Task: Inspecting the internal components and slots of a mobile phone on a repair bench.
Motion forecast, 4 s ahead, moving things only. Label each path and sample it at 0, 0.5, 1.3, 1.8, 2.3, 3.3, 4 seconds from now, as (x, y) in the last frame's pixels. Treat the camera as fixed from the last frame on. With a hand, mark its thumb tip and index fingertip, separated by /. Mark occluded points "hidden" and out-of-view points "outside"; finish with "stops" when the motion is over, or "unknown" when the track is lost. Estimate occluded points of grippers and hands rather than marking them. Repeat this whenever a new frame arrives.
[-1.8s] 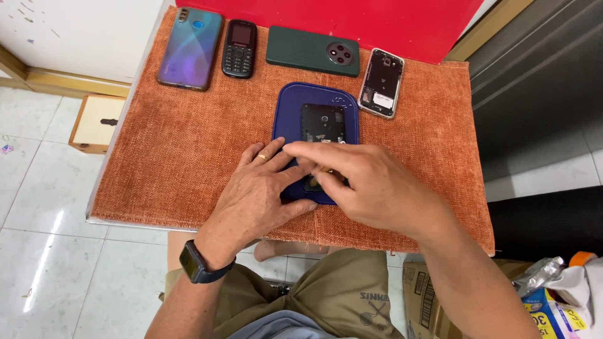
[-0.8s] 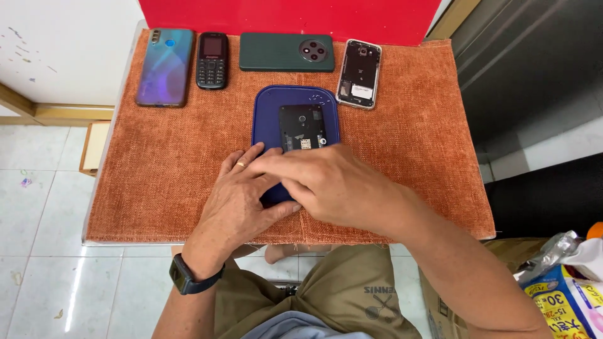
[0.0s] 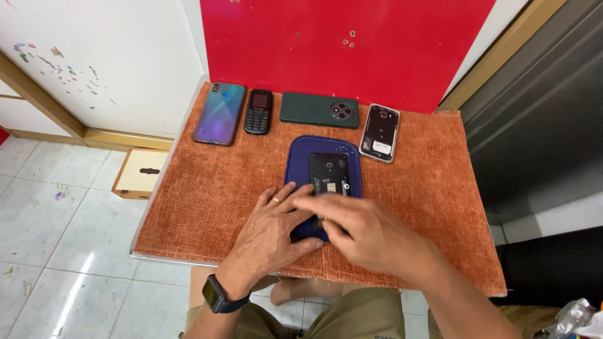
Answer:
small gold screwdriver: (323, 220) (324, 209) (320, 205) (317, 203) (318, 205) (319, 209) (319, 211)
left hand: (319, 247)/(318, 211) (318, 242)/(322, 203) (317, 238)/(307, 194) (319, 248)/(318, 215) (322, 246)/(320, 213) (317, 245)/(319, 214) (311, 237)/(320, 207)
right hand: (323, 220)/(287, 196) (323, 212)/(304, 192) (310, 204)/(296, 204) (312, 202)/(294, 183) (311, 214)/(279, 191) (314, 208)/(295, 187) (314, 209)/(294, 181)

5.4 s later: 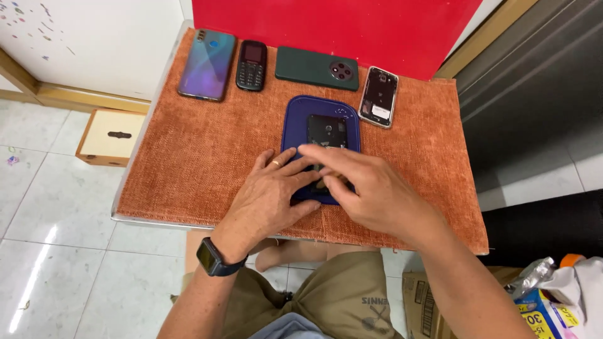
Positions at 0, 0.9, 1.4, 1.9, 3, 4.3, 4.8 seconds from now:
small gold screwdriver: (326, 173) (327, 174) (338, 166) (339, 167) (328, 175) (336, 172) hidden
right hand: (328, 179)/(299, 148) (323, 175)/(307, 146) (331, 169)/(312, 137) (335, 169)/(312, 135) (331, 172)/(309, 166) (334, 171)/(305, 150) (328, 173)/(290, 154)

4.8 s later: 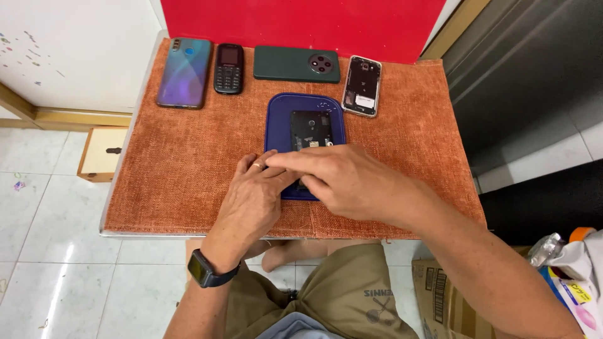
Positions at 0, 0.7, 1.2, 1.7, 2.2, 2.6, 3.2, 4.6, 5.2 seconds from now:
small gold screwdriver: hidden hidden (310, 179) (301, 181) (298, 178) (296, 178) hidden (300, 176) hidden
left hand: (273, 186)/(300, 178) (271, 188)/(302, 171) (273, 185)/(305, 171) (278, 180)/(302, 177) (272, 187)/(304, 170) (274, 185)/(304, 173) (274, 181)/(301, 166) (274, 182)/(303, 172) (275, 185)/(300, 174)
right hand: (303, 172)/(262, 157) (301, 174)/(278, 154) (309, 174)/(281, 156) (309, 178)/(283, 161) (302, 177)/(273, 154) (295, 172)/(262, 151) (300, 171)/(264, 155) (301, 172)/(276, 139) (294, 174)/(275, 148)

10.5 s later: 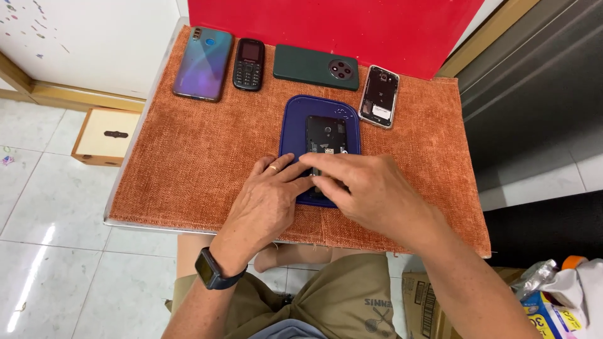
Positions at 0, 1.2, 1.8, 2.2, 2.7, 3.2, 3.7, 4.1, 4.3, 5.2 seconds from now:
small gold screwdriver: (318, 176) hidden (329, 186) (329, 185) (330, 183) (328, 181) (339, 176) (331, 179) (330, 176) hidden
left hand: (291, 189)/(313, 188) (295, 185)/(312, 170) (294, 187)/(317, 170) (290, 188)/(317, 181) (290, 193)/(321, 181) (296, 190)/(321, 181) (299, 188)/(321, 176) (295, 190)/(321, 182) (292, 188)/(320, 180) (291, 187)/(312, 186)
right hand: (319, 178)/(294, 157) (332, 174)/(322, 180) (331, 187)/(300, 170) (323, 179)/(304, 169) (331, 180)/(301, 156) (326, 175)/(304, 154) (332, 180)/(302, 149) (328, 177)/(297, 153) (326, 180)/(299, 150) (311, 177)/(286, 156)

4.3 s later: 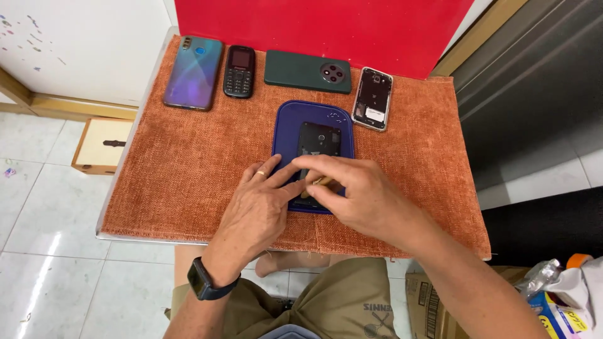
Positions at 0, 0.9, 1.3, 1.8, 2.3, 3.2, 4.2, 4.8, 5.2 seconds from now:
small gold screwdriver: (318, 183) hidden hidden (301, 194) (314, 185) (301, 191) (309, 189) (311, 186) (316, 187)
left hand: (282, 194)/(312, 186) (283, 193)/(304, 191) (283, 193)/(306, 189) (282, 192)/(307, 188) (281, 191)/(306, 187) (276, 190)/(305, 182) (274, 193)/(306, 184) (283, 198)/(309, 174) (283, 198)/(309, 190)
right hand: (314, 187)/(286, 157) (298, 184)/(272, 164) (295, 184)/(269, 164) (296, 192)/(258, 165) (303, 183)/(284, 160) (295, 196)/(263, 160) (304, 186)/(284, 167) (304, 188)/(280, 156) (313, 181)/(296, 159)

